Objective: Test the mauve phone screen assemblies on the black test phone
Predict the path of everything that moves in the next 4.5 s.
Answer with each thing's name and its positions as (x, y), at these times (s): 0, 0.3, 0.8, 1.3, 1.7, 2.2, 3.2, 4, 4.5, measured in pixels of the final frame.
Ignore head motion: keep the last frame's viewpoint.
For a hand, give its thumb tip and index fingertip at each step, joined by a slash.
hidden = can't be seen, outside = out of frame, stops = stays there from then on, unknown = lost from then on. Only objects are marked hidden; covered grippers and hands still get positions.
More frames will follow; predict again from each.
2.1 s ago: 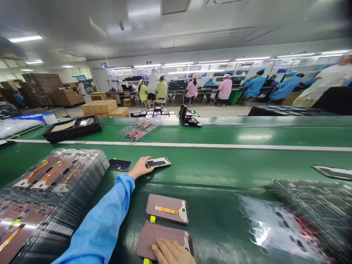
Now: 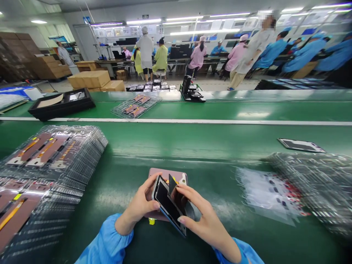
black and silver phone frame: (168, 207) (165, 200) (164, 200) (164, 198) (165, 197) (173, 193) (171, 192) (171, 172) (173, 173)
mauve phone screen assembly: (179, 198) (175, 200) (173, 199) (172, 198) (174, 197) (181, 193) (172, 191) (171, 172) (173, 172)
left hand: (159, 206)/(163, 174) (164, 211)/(165, 176) (165, 213)/(166, 176) (166, 211)/(166, 177) (166, 215)/(166, 178) (167, 217)/(167, 178) (150, 176)/(163, 176) (164, 191)/(168, 188) (169, 198)/(167, 202)
right hand: (178, 216)/(176, 189) (172, 221)/(172, 192) (172, 222)/(171, 192) (172, 224)/(171, 193) (172, 223)/(171, 193) (173, 224)/(171, 194) (182, 199)/(173, 201) (182, 197)/(175, 191) (185, 194)/(176, 191)

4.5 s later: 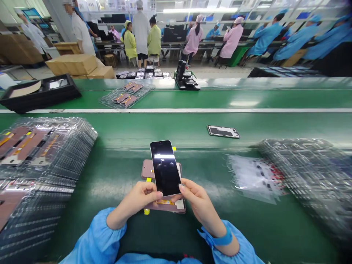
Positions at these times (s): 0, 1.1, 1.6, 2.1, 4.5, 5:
black and silver phone frame: (166, 169) (77, 154) (77, 154) (77, 154) hidden hidden
mauve phone screen assembly: (166, 168) (76, 153) (76, 153) (76, 153) hidden hidden
mauve phone screen assembly: hidden (20, 149) (18, 147) (151, 178) (154, 180) (153, 175)
clear protective film: hidden hidden hidden hidden (258, 221) (250, 170)
left hand: (163, 190)/(161, 193) (46, 127)/(40, 124) (18, 135)/(5, 141) (147, 168)/(151, 165) (153, 163)/(153, 161) (150, 162)/(148, 155)

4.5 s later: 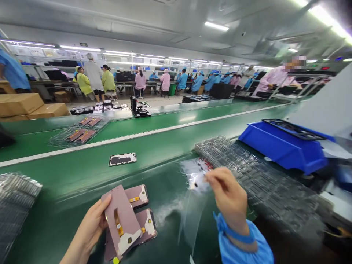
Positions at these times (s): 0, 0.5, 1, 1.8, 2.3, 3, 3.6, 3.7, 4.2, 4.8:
mauve phone screen assembly: (120, 219) (116, 213) (155, 201) (161, 190) (157, 198) (139, 216) (135, 224) stops
black and silver phone frame: (123, 159) (123, 159) (123, 159) (88, 170) (109, 227) (103, 233) (96, 231) stops
clear protective film: (193, 213) (196, 173) hidden hidden hidden hidden hidden hidden hidden hidden
left hand: (115, 199)/(116, 197) (108, 199)/(109, 192) (138, 179)/(142, 180) (83, 173)/(76, 168) (92, 221)/(102, 196) (113, 238)/(116, 201) (122, 243)/(121, 202) (122, 245)/(121, 202) (123, 247)/(121, 203) (124, 251)/(121, 203)
right hand: (209, 177)/(206, 179) (203, 161)/(205, 159) (161, 182)/(142, 205) (165, 174)/(148, 186) (159, 212)/(152, 181) (141, 238)/(135, 206) (135, 251)/(130, 212) (135, 252)/(129, 213) (136, 249)/(130, 215) (136, 249)/(130, 216)

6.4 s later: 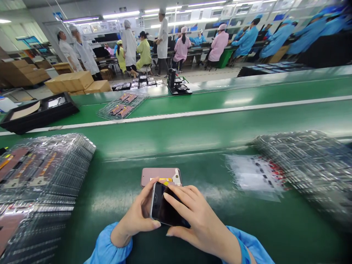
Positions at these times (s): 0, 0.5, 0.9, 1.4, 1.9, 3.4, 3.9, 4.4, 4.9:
mauve phone screen assembly: (169, 206) (168, 212) (168, 212) (167, 216) (169, 230) (163, 178) (166, 174) (168, 171) (168, 171)
black and silver phone frame: (163, 206) (168, 212) (168, 212) (167, 216) (169, 230) (163, 179) (166, 175) (168, 171) (168, 172)
left hand: (158, 226)/(158, 179) (147, 182)/(158, 180) (146, 184)/(160, 185) (152, 188)/(161, 186) (158, 196)/(167, 198) (157, 195)/(155, 199) (162, 200)/(157, 208) (162, 196)/(159, 204) (162, 196)/(160, 207)
right hand: (167, 230)/(164, 195) (176, 197)/(175, 210) (176, 199)/(183, 213) (180, 194)/(178, 207) (183, 191)/(189, 203) (178, 195)/(169, 184) (178, 196)/(171, 185) (179, 194)/(173, 186) (182, 191)/(174, 185)

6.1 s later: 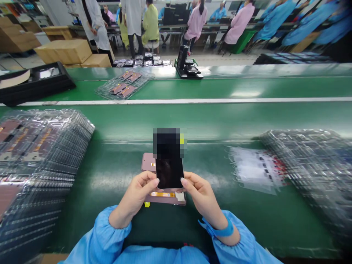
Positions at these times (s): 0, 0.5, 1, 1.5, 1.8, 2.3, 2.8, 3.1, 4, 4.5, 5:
mauve phone screen assembly: (169, 161) (160, 180) (161, 182) (161, 187) (165, 198) (163, 205) (162, 200) (164, 200) (161, 205) stops
black and silver phone frame: (169, 161) (160, 180) (161, 183) (161, 187) (165, 199) (163, 206) (162, 201) (164, 201) (161, 206) stops
left hand: (159, 179)/(156, 182) (152, 172)/(157, 164) (155, 175)/(158, 165) (156, 179)/(161, 168) (161, 188)/(167, 176) (163, 192)/(172, 174) (161, 190)/(167, 171) (162, 193)/(166, 171) (154, 177)/(178, 191) (156, 179)/(178, 195) (154, 175)/(179, 192)
right hand: (182, 180)/(175, 178) (177, 186)/(174, 200) (175, 188)/(170, 193) (173, 195)/(178, 204) (193, 177)/(180, 185) (193, 179)/(186, 188) (187, 178)/(183, 185) (184, 175)/(179, 180) (185, 181)/(185, 190) stops

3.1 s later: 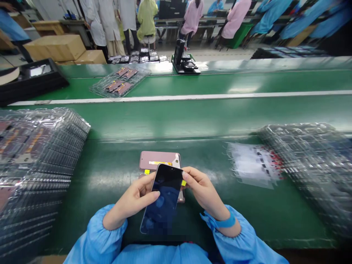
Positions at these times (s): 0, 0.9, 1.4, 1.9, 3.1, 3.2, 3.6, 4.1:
left hand: (160, 193)/(164, 169) (151, 175)/(177, 189) (153, 178)/(177, 193) (151, 174)/(178, 191) (156, 175)/(171, 174) (156, 175)/(171, 175) (156, 175)/(173, 174) (152, 175)/(175, 181)
right hand: (182, 173)/(178, 178) (183, 180)/(183, 188) (182, 176)/(186, 187) (184, 177)/(184, 186) (176, 188)/(172, 186) (176, 188)/(172, 186) (176, 188)/(171, 186) (180, 177)/(179, 179)

